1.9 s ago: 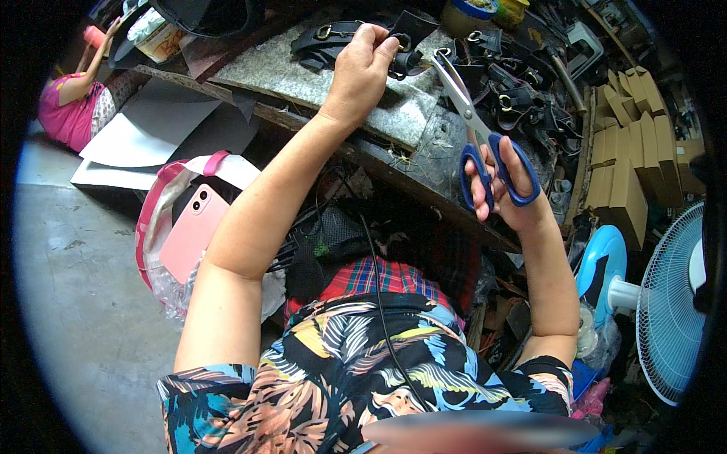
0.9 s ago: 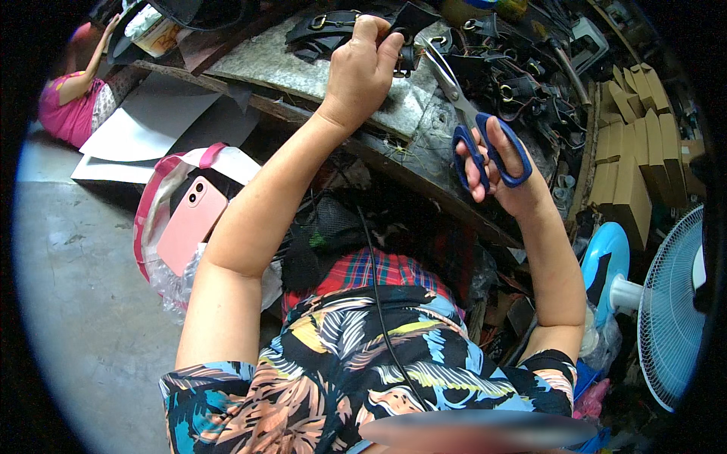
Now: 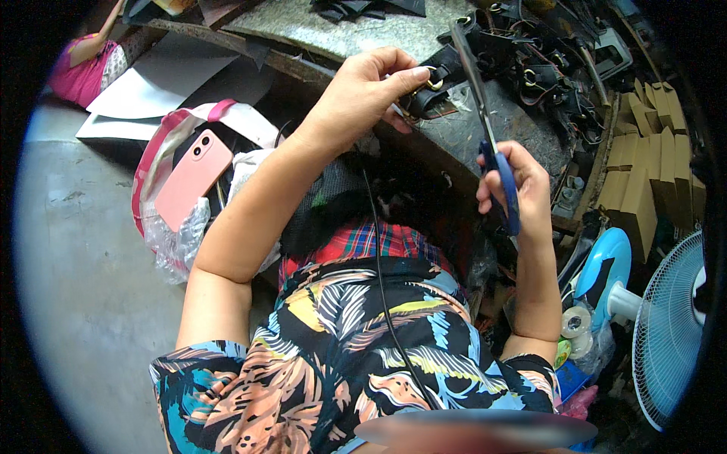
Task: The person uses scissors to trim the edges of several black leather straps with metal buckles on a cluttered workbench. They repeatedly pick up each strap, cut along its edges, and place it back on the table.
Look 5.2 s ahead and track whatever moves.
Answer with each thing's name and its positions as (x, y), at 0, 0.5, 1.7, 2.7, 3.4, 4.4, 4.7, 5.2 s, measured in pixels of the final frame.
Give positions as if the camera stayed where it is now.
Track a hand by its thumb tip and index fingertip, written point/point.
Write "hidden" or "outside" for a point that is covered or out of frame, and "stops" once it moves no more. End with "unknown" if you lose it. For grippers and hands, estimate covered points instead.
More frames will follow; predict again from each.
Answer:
blue-handled scissors: (487, 131) (508, 159) (507, 156) (506, 60) (511, 133) (507, 129) (522, 149) (491, 177)
black leather strap with gold buckle: (434, 82) (415, 109) (416, 116) (448, 114) (435, 90) (441, 96) (438, 62) (444, 84)
left hand: (423, 73)/(426, 78) (404, 90)/(409, 96) (413, 107)/(413, 106) (427, 118)/(439, 115) (424, 70)/(437, 72) (424, 73)/(429, 50) (416, 61)/(414, 28) (426, 90)/(424, 59)
right hand: (478, 169)/(481, 160) (521, 199)/(540, 168) (521, 197)/(541, 168) (472, 103)/(485, 78) (519, 176)/(531, 154) (521, 180)/(539, 147) (525, 202)/(537, 175) (549, 210)/(480, 227)

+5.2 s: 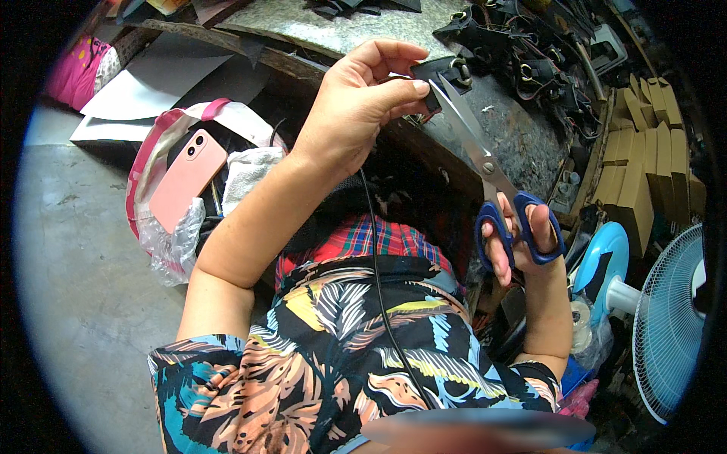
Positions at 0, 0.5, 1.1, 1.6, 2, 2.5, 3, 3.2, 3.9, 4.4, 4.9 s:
blue-handled scissors: (491, 173) (495, 171) (489, 170) (504, 106) (500, 92) (527, 84) (490, 97) (512, 89) (481, 107) (493, 108) (486, 103)
black leather strap with gold buckle: (443, 79) (443, 86) (439, 88) (437, 52) (428, 45) (431, 19) (423, 55) (424, 61) (414, 65) (418, 67) (418, 70)
left hand: (425, 85)/(422, 54) (427, 92)/(423, 53) (422, 90)/(418, 53) (401, 71)/(416, 68) (390, 59)/(403, 58) (416, 60)/(413, 47) (408, 48)/(421, 35) (413, 49)/(418, 40) (406, 48)/(415, 41) (407, 46)/(425, 45) (413, 50)/(423, 42)
right hand: (550, 206)/(480, 223) (552, 203)/(480, 230) (547, 194)/(483, 234) (505, 147)/(526, 135) (512, 140)/(533, 116) (527, 118)/(543, 115) (502, 131)/(521, 120) (521, 131)/(541, 116) (497, 146)/(519, 131) (503, 147)/(531, 129) (504, 140)/(529, 125)

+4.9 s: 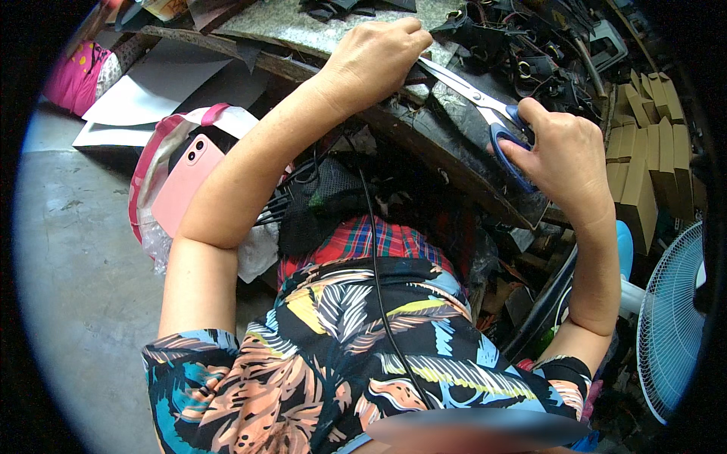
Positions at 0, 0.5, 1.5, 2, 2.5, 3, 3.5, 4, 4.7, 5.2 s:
blue-handled scissors: (485, 102) (481, 101) (488, 93) (490, 95) (464, 104) (459, 97) (466, 107) (467, 113) (510, 94) (523, 101)
black leather strap with gold buckle: (416, 70) (391, 75) (410, 52) (417, 41) (419, 48) (420, 47) (420, 48) (420, 51) (414, 64) outside
left hand: (410, 51)/(419, 42) (370, 84)/(370, 60) (390, 46)/(390, 39) (385, 37)/(384, 31) (386, 28)/(383, 28) (380, 48)/(381, 42) (368, 18)/(365, 17) (376, 75)/(373, 67) (420, 50)/(421, 38) outside
right hand: (504, 139)/(529, 123) (501, 138)/(521, 124) (513, 132)/(530, 108) (500, 135)/(523, 120) (490, 144)/(509, 125) (481, 135)/(507, 114) (478, 135)/(496, 128) (482, 145)/(503, 147) (506, 136)/(503, 137) (515, 141)/(508, 137)

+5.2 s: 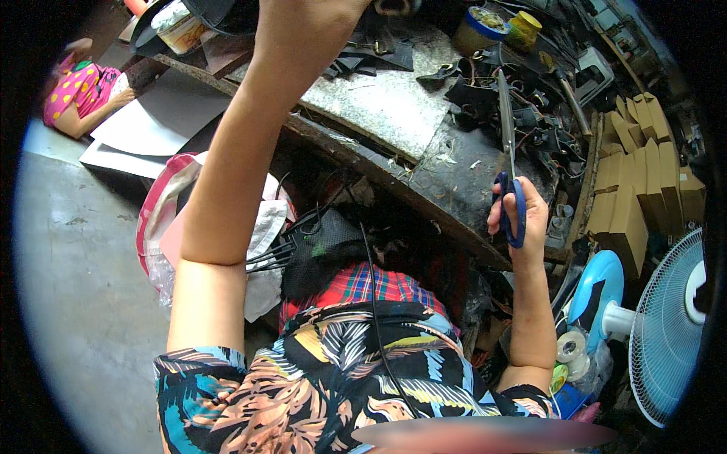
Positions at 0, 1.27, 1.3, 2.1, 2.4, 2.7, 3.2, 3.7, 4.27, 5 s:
blue-handled scissors: (508, 153) (480, 145) (478, 144) (507, 144) (492, 153) (482, 146) (480, 164) (469, 158) (472, 201) (492, 179)
black leather strap with gold buckle: (393, 6) (362, 52) stops
black leather strap with gold buckle: (443, 75) (447, 84) (447, 85) (408, 93) (403, 94) (401, 100) (400, 107) (427, 107) (402, 135) (413, 106)
left hand: outside (440, 83)/(438, 74) (440, 83)/(437, 75) (380, 82)/(379, 79) (374, 88)/(371, 86) (374, 97)/(370, 90) (370, 106)/(366, 100) (400, 121)/(407, 104) (393, 133)/(412, 117) (403, 107)/(418, 81)
right hand: (500, 191)/(494, 188) (505, 155)/(467, 189) (504, 152)/(466, 187) (520, 145)/(500, 174) (517, 168)/(484, 192) (510, 152)/(480, 191) (498, 166)/(479, 205) (475, 165)/(472, 197) (475, 240)/(476, 237) (498, 218)/(509, 209)

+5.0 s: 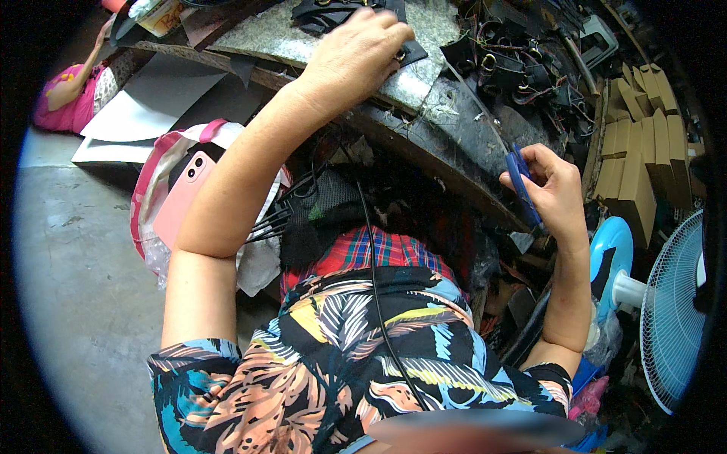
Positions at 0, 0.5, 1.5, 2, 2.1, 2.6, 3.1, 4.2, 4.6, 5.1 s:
blue-handled scissors: (499, 134) (499, 113) (485, 110) (480, 102) (478, 99) (488, 108) (488, 113) (471, 109) (460, 112) (475, 101)
black leather strap with gold buckle: (407, 53) (415, 56) (413, 64) (410, 64) (410, 64) (418, 69) (416, 68) (410, 65) stops
left hand: (397, 59)/(412, 31) (402, 60)/(415, 45) (395, 61)/(413, 34) (399, 65)/(408, 39) (399, 65)/(408, 39) (411, 71)/(430, 50) (407, 51)/(419, 42) (384, 75)/(379, 47) (366, 71)/(374, 54) (358, 63)/(363, 53)
right hand: (507, 176)/(518, 166) (508, 151)/(524, 137) (501, 147)/(518, 130) (499, 140)/(517, 121) (496, 137)/(514, 117) (511, 146)/(523, 124) (508, 147)/(521, 125) (487, 146)/(507, 135) (488, 152)/(502, 127) (490, 138)/(508, 119)

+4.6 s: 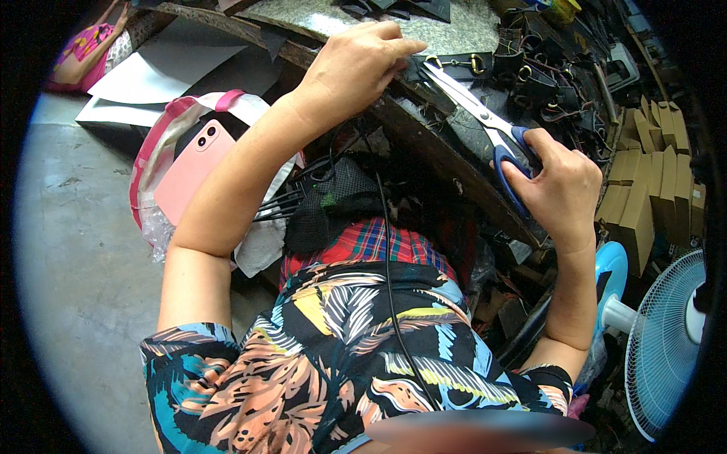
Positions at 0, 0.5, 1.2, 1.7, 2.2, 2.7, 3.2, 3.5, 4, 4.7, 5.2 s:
blue-handled scissors: (490, 119) (506, 111) (479, 127) (527, 119) (490, 115) (491, 102) (490, 104) (484, 100) (496, 111) (471, 131) (529, 128)
black leather strap with gold buckle: (450, 66) (447, 67) (449, 65) (451, 69) (451, 71) (455, 71) (454, 74) (458, 75) (455, 78) (453, 75) (466, 71)
left hand: (403, 63)/(414, 47) (397, 53)/(403, 44) (408, 75)/(419, 48) (410, 84)/(427, 68) (407, 47)/(414, 26) (410, 45)/(421, 42) (409, 43)/(425, 32) (417, 43)/(437, 36) (406, 53)/(413, 46) (416, 41)/(420, 39) (443, 80)/(453, 65)
right hand: (511, 162)/(528, 141) (516, 150)/(536, 135) (493, 169)/(518, 157) (527, 156)/(538, 149) (506, 157)/(525, 146) (516, 144)/(533, 121) (504, 148)/(532, 132) (501, 142)/(522, 128) (513, 153)/(533, 133) (505, 173)/(517, 146) (540, 176)/(555, 163)

